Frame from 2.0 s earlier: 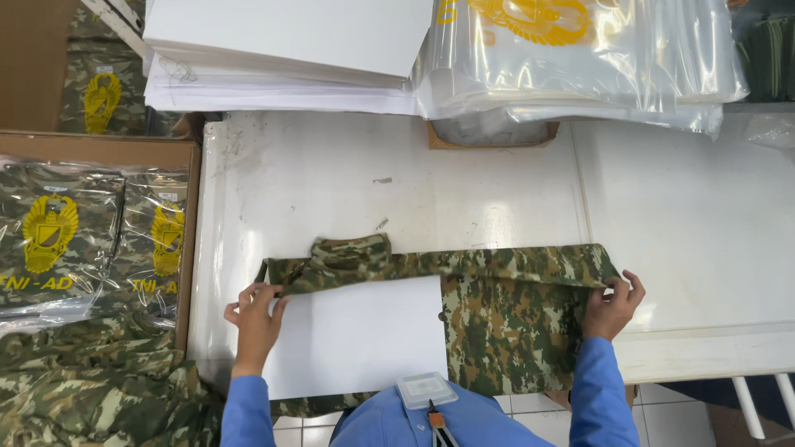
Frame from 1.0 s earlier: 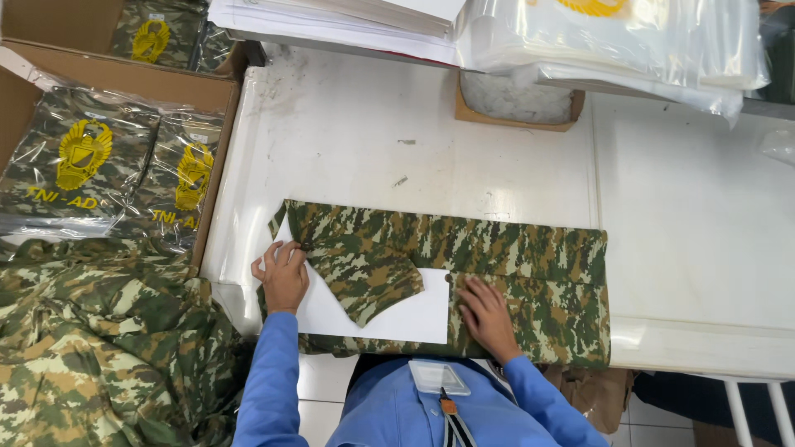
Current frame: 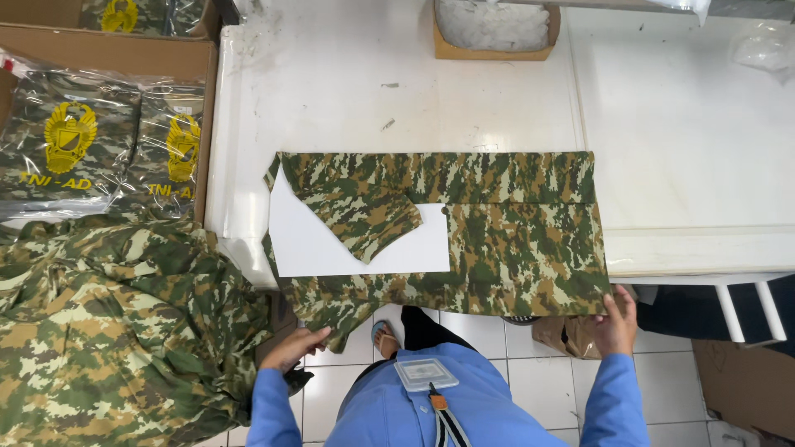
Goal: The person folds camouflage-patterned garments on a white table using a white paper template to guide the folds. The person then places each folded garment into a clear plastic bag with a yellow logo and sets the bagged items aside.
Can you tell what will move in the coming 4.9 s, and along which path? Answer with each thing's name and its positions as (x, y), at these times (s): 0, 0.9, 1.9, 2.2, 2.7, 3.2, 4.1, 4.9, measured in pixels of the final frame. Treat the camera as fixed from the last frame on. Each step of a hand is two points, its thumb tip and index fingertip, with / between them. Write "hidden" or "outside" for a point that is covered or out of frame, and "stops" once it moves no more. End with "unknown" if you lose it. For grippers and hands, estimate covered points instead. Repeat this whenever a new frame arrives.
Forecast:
camouflage shirt: (450, 236) (453, 209) (444, 213) (445, 210) (421, 203) (425, 210) (408, 208) (415, 201)
left hand: (335, 327)/(327, 349) (339, 213)/(337, 199) (321, 198)/(315, 197) (317, 216)/(307, 209) (315, 217)/(299, 214) stops
right hand: (607, 300)/(617, 293) (447, 168)/(443, 158) (333, 213)/(339, 207) (325, 204)/(331, 202) (440, 72)/(432, 62) (478, 39)/(488, 43) (318, 208)/(316, 208) (325, 220)/(315, 210)

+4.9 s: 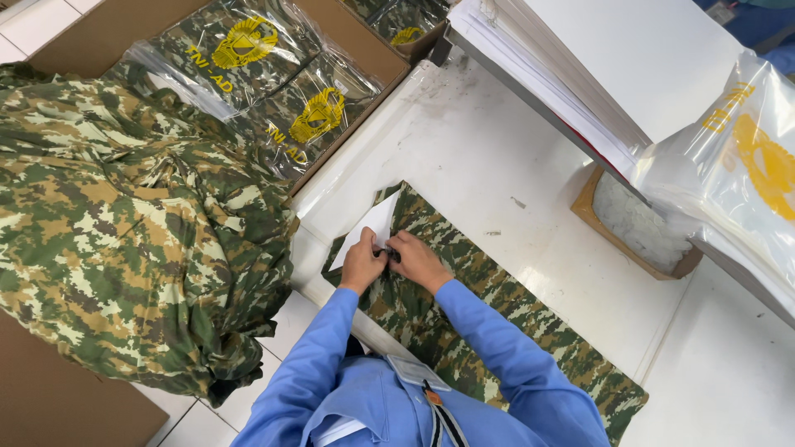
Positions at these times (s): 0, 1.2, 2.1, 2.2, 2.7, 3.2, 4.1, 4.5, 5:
camouflage shirt: (478, 317) (450, 311) (393, 250) (389, 248) (423, 289) (418, 283) (486, 214) (480, 247) (475, 266)
white paper template: (373, 223) (373, 223) (343, 191) (337, 194) (455, 210) (450, 203) (523, 171) hidden hidden
left hand: (384, 260)/(375, 253) (465, 336)/(462, 327) (367, 293)/(337, 281) (361, 285)/(336, 271) (412, 241)/(393, 231) (415, 205)/(407, 197) (464, 160)/(466, 132) (398, 288)/(410, 293) (393, 301)/(400, 291)
right hand: (392, 270)/(391, 256) (572, 421)/(575, 420) (452, 221)/(451, 203) (468, 234)/(472, 219) (480, 323)/(482, 316) (496, 242)/(498, 239) (585, 231)/(593, 223) (520, 343)/(523, 329) (710, 224)/(719, 207)

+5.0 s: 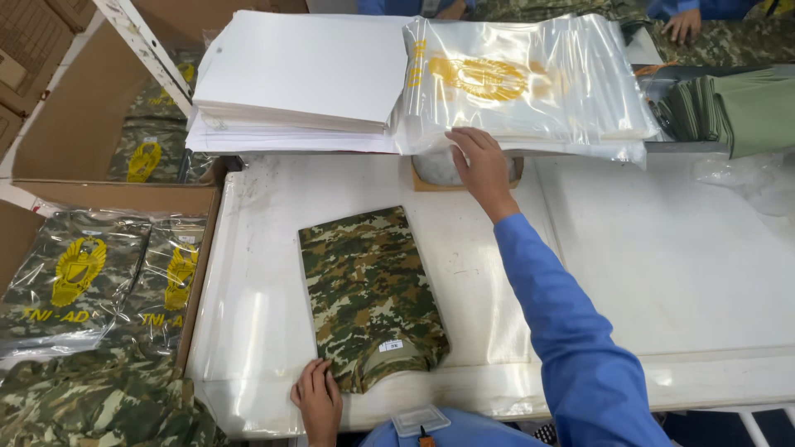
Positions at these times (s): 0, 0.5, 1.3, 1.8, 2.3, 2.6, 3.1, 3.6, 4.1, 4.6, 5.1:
clear plastic bag with yellow logo: (515, 81) (514, 86) (506, 77) (495, 99) (421, 279) (382, 310) (385, 318) (374, 325) (343, 330) (327, 284) (232, 191)
left hand: (330, 384)/(330, 371) (327, 380)/(330, 374) (480, 152)/(479, 123) (467, 122)/(443, 114) (373, 287)/(389, 278) (289, 312)/(292, 302) (436, 348)/(441, 335) (417, 349)/(414, 353) (409, 339)/(411, 334) (306, 353)/(302, 330) (254, 254)/(242, 230)
right hand: (455, 158)/(449, 145) (441, 122)/(450, 126) (499, 98)/(494, 97) (465, 169)/(457, 160) (445, 287)/(467, 260) (461, 338)/(460, 334) (458, 336)/(459, 328) (457, 332)/(460, 335) (427, 352)/(441, 304) (421, 295)/(429, 298) (342, 187)/(346, 182)

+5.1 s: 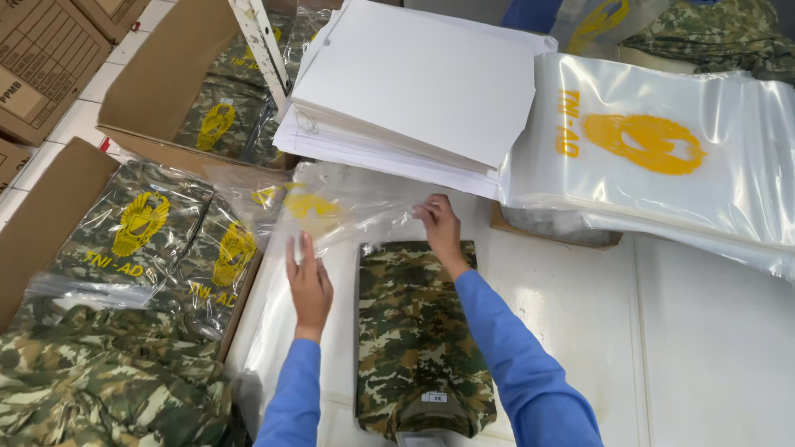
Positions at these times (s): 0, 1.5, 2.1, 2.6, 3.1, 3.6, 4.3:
camouflage shirt: (420, 338) (420, 359) (423, 357) (414, 351) (432, 369) (432, 369) (400, 304)
clear plastic bag with yellow logo: (317, 209) (435, 222) (425, 220) (410, 217) (419, 230) (427, 341) (409, 320)
left hand: (320, 270)/(315, 244) (364, 274)/(361, 265) (354, 283)/(355, 273) (354, 299)/(349, 287) (359, 306)/(351, 310) outside (437, 403)/(413, 393)
right hand: (425, 216)/(431, 212) (463, 327)/(468, 310) (363, 310)/(368, 317) (443, 306)/(486, 284) (481, 311)/(486, 312) outside (507, 384)/(511, 381)

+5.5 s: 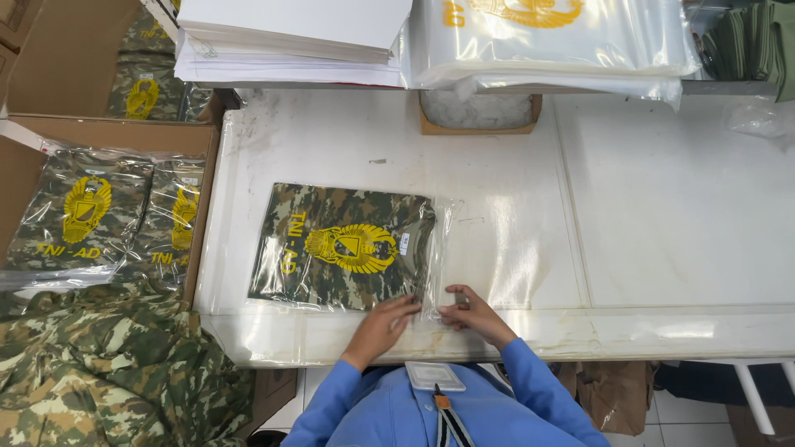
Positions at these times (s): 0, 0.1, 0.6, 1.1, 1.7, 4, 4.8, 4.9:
camouflage shirt: (345, 248) (344, 247) (402, 232) (285, 240) (138, 232) (162, 218) stops
clear plastic bag with yellow logo: (353, 248) (352, 247) (409, 225) (291, 234) (144, 227) (163, 215) stops
camouflage shirt: hidden hidden hidden hidden hidden outside (391, 270) (406, 269)
left hand: (407, 327)/(418, 313) (367, 307)/(369, 286) (368, 337)/(372, 317) (263, 383)/(269, 358) outside/(97, 432) (283, 170)/(329, 149) (260, 318)/(245, 320) (254, 327)/(246, 330)
right hand: (443, 315)/(448, 302) (441, 313)/(441, 308) (443, 280)/(445, 273) (299, 270)/(303, 256) (134, 257)/(139, 237) outside (550, 294)/(564, 298) (566, 298)/(580, 300)

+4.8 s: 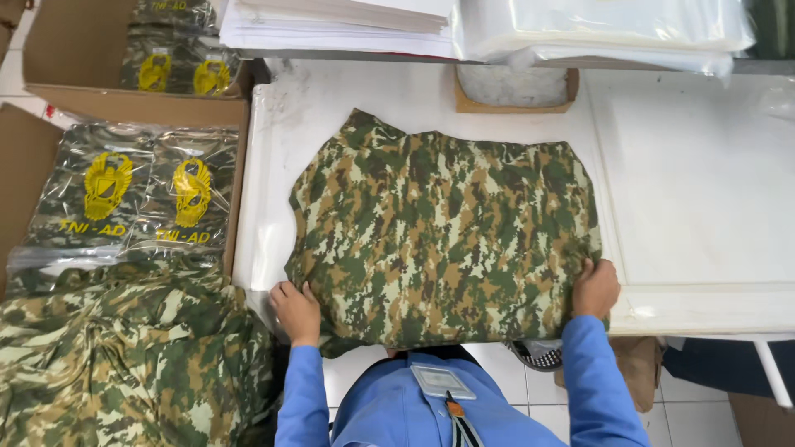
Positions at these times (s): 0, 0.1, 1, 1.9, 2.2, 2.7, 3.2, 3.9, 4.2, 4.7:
camouflage shirt: (441, 242) (454, 241) (463, 239) (464, 213) stops
white paper template: hidden hidden outside outside outside outside (478, 55) (414, 283) (421, 247) (366, 246)
left hand: (303, 293)/(288, 295) (298, 301)/(289, 304) (359, 217)/(346, 197) (339, 275)/(306, 265) (413, 51)/(403, 25) (452, 8)/(421, 11) (331, 138)/(345, 127) (327, 232)/(314, 231) (325, 320)/(305, 300) (319, 319)/(289, 301)
right hand: (586, 267)/(600, 271) (599, 272)/(613, 273) (576, 205)/(594, 182) (598, 252)/(612, 243) (606, 251)/(623, 242) (606, 251)/(624, 240) (592, 228)/(594, 216) (499, 285)/(494, 276) (484, 269)/(501, 262) (429, 258)/(440, 250)

